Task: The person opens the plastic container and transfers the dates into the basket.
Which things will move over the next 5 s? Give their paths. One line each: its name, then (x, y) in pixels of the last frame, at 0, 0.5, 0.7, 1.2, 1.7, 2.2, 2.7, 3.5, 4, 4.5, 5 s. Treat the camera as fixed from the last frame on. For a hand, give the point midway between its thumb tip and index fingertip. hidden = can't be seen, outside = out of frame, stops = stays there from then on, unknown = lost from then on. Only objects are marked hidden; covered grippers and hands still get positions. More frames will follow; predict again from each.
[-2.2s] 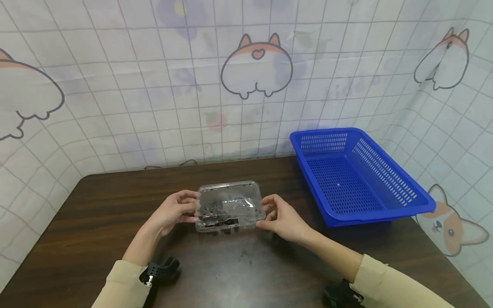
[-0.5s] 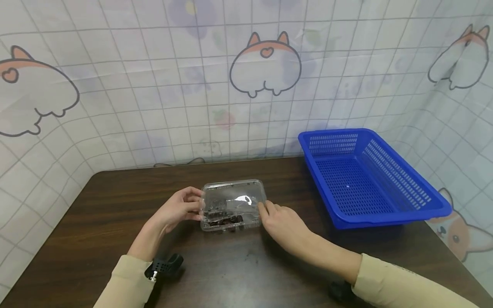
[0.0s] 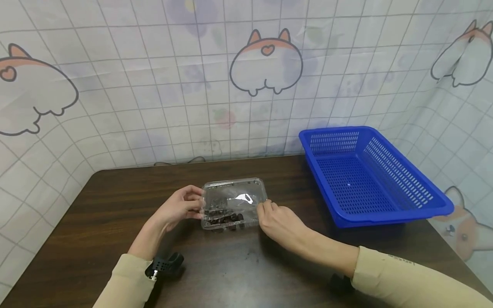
right hand: (264, 206) (265, 204) (262, 199) (257, 174) (260, 162) (261, 159) (260, 160) (261, 165) (261, 169) (260, 173) (264, 173)

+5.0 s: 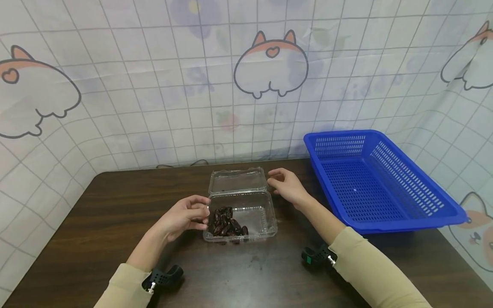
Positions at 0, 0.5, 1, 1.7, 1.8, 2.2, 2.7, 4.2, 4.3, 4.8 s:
right hand: (267, 176) (263, 174) (253, 183) (246, 211) (245, 214) (244, 219) (241, 224) (243, 228) (244, 228) (247, 228)

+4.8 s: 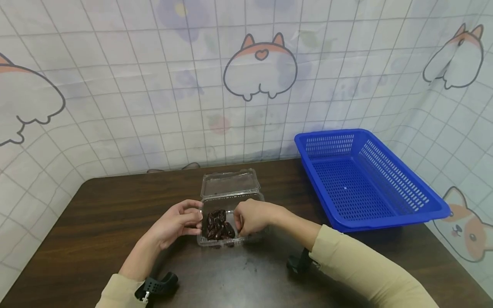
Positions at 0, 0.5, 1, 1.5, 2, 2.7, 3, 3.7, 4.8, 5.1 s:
dark brown date: hidden (237, 228) (236, 221) (238, 210) (250, 206) (268, 190) (277, 185) (298, 178) (317, 179) (322, 177)
right hand: (241, 230) (238, 226) (235, 217) (238, 204) (249, 200) (269, 184) (278, 180) (298, 173) (317, 175) (322, 173)

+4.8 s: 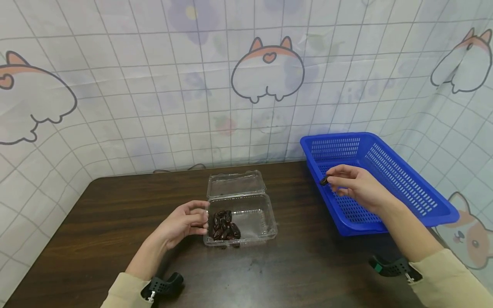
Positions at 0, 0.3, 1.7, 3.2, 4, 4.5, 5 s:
right hand: (323, 177) (329, 175) (345, 182) (323, 178) (296, 184) (284, 189) (274, 196)

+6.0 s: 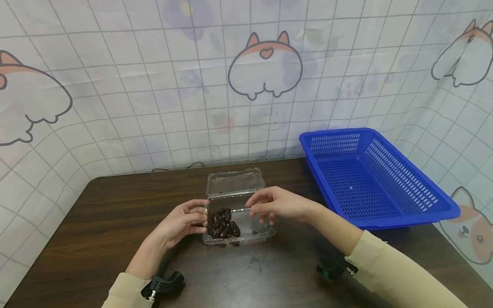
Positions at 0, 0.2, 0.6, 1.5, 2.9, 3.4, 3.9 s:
right hand: (248, 206) (245, 210) (237, 214) (235, 216) (232, 221) (234, 227) (235, 227)

